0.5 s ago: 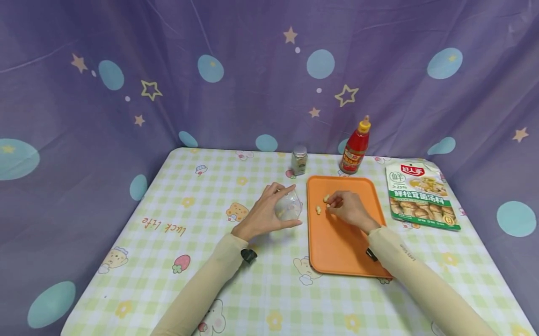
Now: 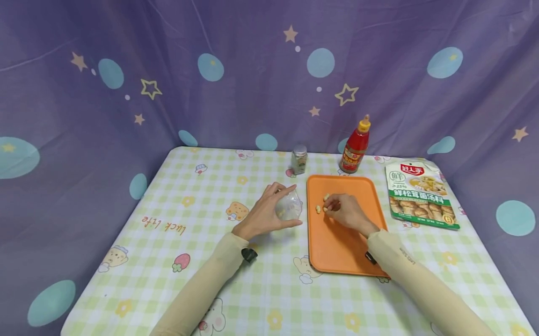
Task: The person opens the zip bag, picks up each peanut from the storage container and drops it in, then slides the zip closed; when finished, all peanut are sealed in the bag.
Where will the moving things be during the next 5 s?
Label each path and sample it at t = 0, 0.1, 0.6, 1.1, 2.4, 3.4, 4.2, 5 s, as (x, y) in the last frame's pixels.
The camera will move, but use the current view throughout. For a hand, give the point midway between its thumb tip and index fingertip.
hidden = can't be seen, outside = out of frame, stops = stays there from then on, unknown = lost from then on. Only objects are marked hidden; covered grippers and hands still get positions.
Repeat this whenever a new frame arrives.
peanut: (325, 209) (325, 210) (316, 209) (302, 207) hidden hidden hidden hidden
peanut: (326, 197) (326, 197) hidden hidden hidden (325, 196) (317, 201) (299, 208)
right hand: (319, 210) (319, 210) (310, 210) (296, 209) (305, 205) (318, 195) (310, 202) (293, 210)

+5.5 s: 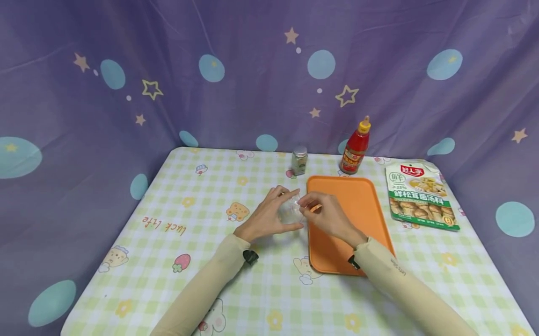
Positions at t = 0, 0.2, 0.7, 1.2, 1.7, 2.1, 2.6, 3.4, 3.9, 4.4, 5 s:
peanut: (318, 211) (318, 211) (318, 211) (318, 208) (315, 209) (315, 211) (310, 203) hidden hidden hidden hidden
left hand: (296, 207) (296, 208) (296, 207) (296, 208) (295, 208) (296, 208) (296, 208) (296, 208) (297, 211) (297, 214) (273, 205)
right hand: (294, 207) (298, 204) (313, 199) (312, 207) (308, 210) (308, 211) (304, 205) (299, 202) (295, 206) (290, 210) (295, 212)

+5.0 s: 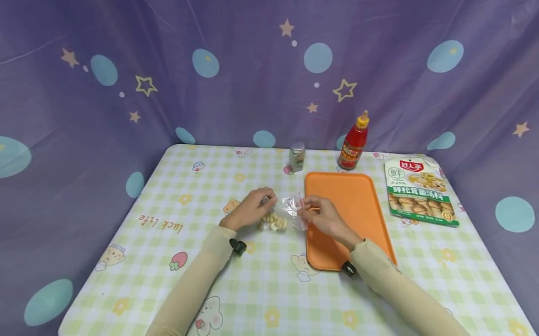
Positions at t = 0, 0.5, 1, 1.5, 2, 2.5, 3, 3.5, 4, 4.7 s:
left hand: (270, 202) (261, 213) (257, 211) (279, 197) (283, 199) (284, 199) (283, 198) stops

